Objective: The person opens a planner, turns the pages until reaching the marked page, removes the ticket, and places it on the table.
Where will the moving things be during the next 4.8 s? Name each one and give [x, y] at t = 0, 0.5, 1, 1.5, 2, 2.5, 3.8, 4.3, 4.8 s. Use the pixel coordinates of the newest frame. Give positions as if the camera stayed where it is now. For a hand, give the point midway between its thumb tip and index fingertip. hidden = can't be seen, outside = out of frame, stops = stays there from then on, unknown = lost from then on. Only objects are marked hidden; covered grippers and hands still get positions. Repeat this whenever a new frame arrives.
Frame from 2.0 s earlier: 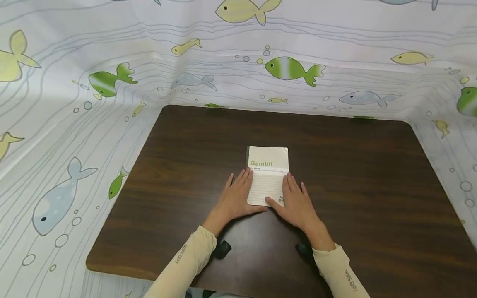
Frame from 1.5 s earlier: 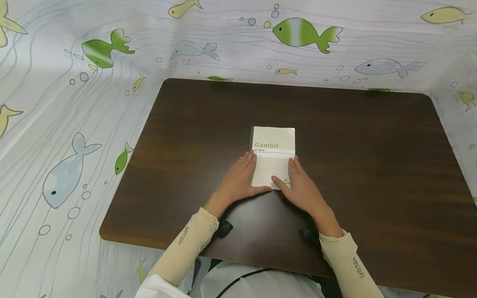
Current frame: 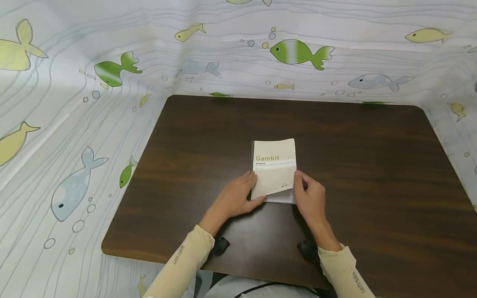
cream Gambit notebook: [274, 171] [273, 169] [281, 173] [267, 175] [269, 180] stops
left hand: [258, 188] [254, 193] [257, 197] [217, 168] [227, 180] [259, 191] [232, 178] [255, 192] [255, 193]
right hand: [293, 174] [292, 179] [295, 192] [304, 196] [307, 196] [305, 194] [247, 196] [266, 190] [287, 190]

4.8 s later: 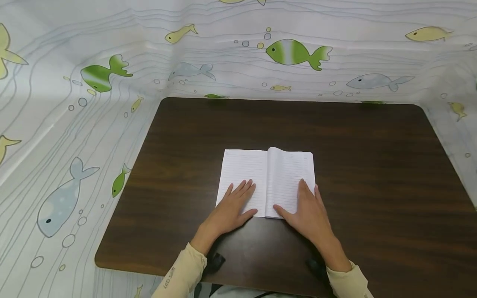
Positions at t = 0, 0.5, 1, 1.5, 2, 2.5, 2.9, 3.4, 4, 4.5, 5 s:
left hand: [253, 199] [256, 201] [239, 188] [252, 198] [261, 205] [258, 201] [251, 194] [237, 188] [263, 202] stops
right hand: [286, 195] [274, 199] [286, 195] [295, 195] [287, 195] [275, 197] [291, 182] [289, 190] [292, 193] [284, 193] [295, 192]

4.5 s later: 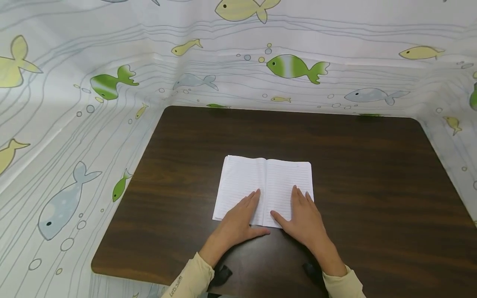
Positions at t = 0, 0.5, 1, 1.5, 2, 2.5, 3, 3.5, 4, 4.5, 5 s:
left hand: [261, 211] [261, 211] [260, 209] [259, 211] [261, 212] [265, 210] [241, 216] [257, 208] [263, 211] [262, 213] [253, 207]
right hand: [283, 201] [293, 201] [277, 210] [278, 212] [286, 215] [283, 210] [287, 206] [292, 205] [293, 206] [287, 214] [288, 213]

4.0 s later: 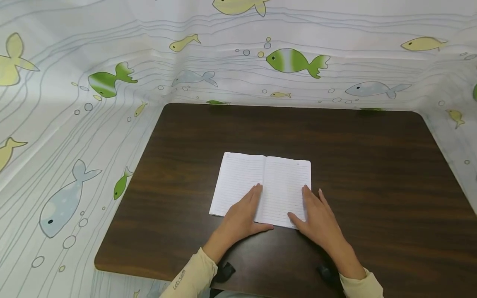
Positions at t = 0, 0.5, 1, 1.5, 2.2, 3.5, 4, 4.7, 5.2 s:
pale yellow paper ticket: hidden hidden hidden [277, 189] [277, 189] [319, 177] [350, 179] stops
left hand: [264, 208] [263, 209] [254, 203] [230, 188] [255, 199] [255, 204] [255, 205] [262, 216] [264, 217]
right hand: [294, 203] [288, 210] [289, 210] unknown

